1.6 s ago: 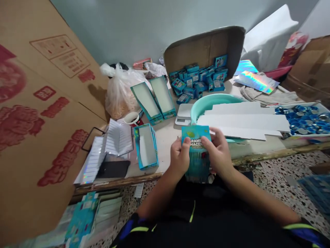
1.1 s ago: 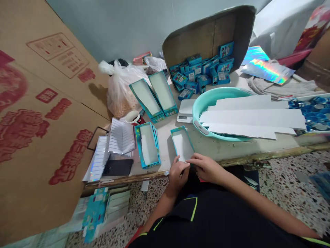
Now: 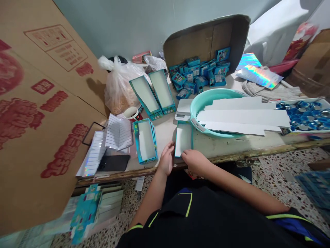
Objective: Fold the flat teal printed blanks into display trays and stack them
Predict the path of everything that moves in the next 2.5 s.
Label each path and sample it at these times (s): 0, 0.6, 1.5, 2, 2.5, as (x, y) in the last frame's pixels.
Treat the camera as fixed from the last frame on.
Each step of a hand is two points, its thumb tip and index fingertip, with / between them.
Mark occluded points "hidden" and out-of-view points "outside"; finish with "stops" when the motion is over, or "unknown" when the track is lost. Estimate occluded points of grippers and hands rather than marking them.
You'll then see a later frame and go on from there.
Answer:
teal display tray: (184, 139) (165, 135) (150, 123) (147, 128) (145, 134)
stack of nested teal trays: (145, 141) (145, 141) (153, 123) (153, 128) (153, 133)
left hand: (175, 146)/(174, 141) (166, 151)/(160, 138) unknown
right hand: (186, 162)/(184, 161) (169, 167)/(165, 167) (152, 139)/(152, 131) unknown

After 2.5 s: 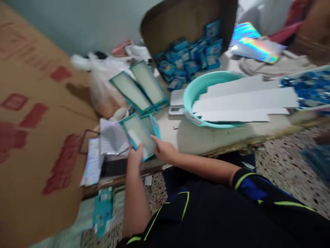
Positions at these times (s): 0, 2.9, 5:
teal display tray: (138, 136) (160, 120) hidden
stack of nested teal trays: (146, 134) (161, 122) hidden
left hand: (147, 139)/(144, 139) (156, 144)/(155, 136) unknown
right hand: (155, 149)/(152, 135) (160, 143)/(165, 140) (199, 159)/(197, 164)

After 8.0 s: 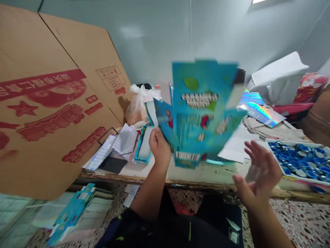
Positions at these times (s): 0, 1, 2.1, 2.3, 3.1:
teal printed tray blank: (199, 114) (174, 154) (174, 163) (180, 164) (180, 162)
left hand: (156, 127)/(163, 136) (150, 163)/(138, 142) (161, 173)/(163, 171) (164, 178)/(167, 174) (166, 178)/(167, 173)
right hand: (233, 175)/(264, 153) (163, 163)/(165, 142) (167, 191)/(164, 186) (174, 196)/(170, 193) (176, 189)/(171, 184)

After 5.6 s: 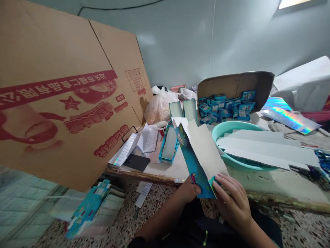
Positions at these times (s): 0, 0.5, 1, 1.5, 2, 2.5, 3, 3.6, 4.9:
teal printed tray blank: (201, 157) (218, 166) (190, 166) (215, 174) (213, 175) (210, 176) (211, 178) (210, 172) (208, 179)

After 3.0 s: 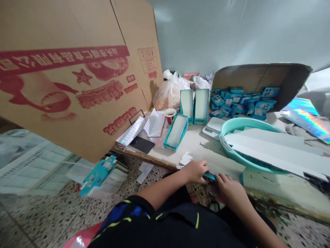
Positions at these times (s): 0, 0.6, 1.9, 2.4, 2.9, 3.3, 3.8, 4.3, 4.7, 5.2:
teal printed tray blank: (212, 169) (212, 164) (210, 169) (212, 168) (212, 171) (209, 166) (231, 166) (217, 180) (219, 183) (218, 187)
left hand: (209, 182)/(207, 172) (206, 181)/(203, 170) (202, 174)/(198, 164) (201, 173)/(196, 166) (203, 171)/(194, 166) (199, 162)/(189, 165) (217, 161)/(213, 143) (216, 158)/(212, 150) (220, 171)/(215, 158) (221, 170)/(217, 178)
right hand: (221, 183)/(215, 177) (213, 176)/(220, 179) (202, 173)/(203, 166) (206, 172)/(206, 172) (207, 174)/(208, 177) (209, 176)/(204, 168) (236, 155)/(252, 139) (226, 163)/(224, 157) (232, 168)/(228, 166) (229, 172)/(236, 164)

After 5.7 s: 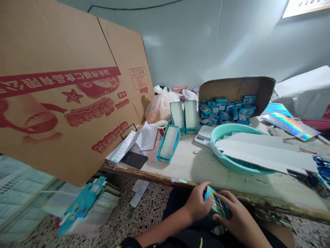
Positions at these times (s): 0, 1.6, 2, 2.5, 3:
stack of nested teal trays: (170, 145) (170, 145) (170, 142) (173, 137) (175, 138)
teal printed tray blank: (212, 209) (201, 164) (186, 148) (172, 133) (177, 135)
left hand: (212, 197)/(212, 185) (200, 176)/(204, 178) (165, 148)/(160, 145) (169, 151)/(166, 148) (167, 152)/(165, 149)
right hand: (216, 212)/(211, 195) (190, 195)/(188, 194) (185, 168)/(181, 169) (166, 153)/(166, 153) (170, 154)/(170, 155)

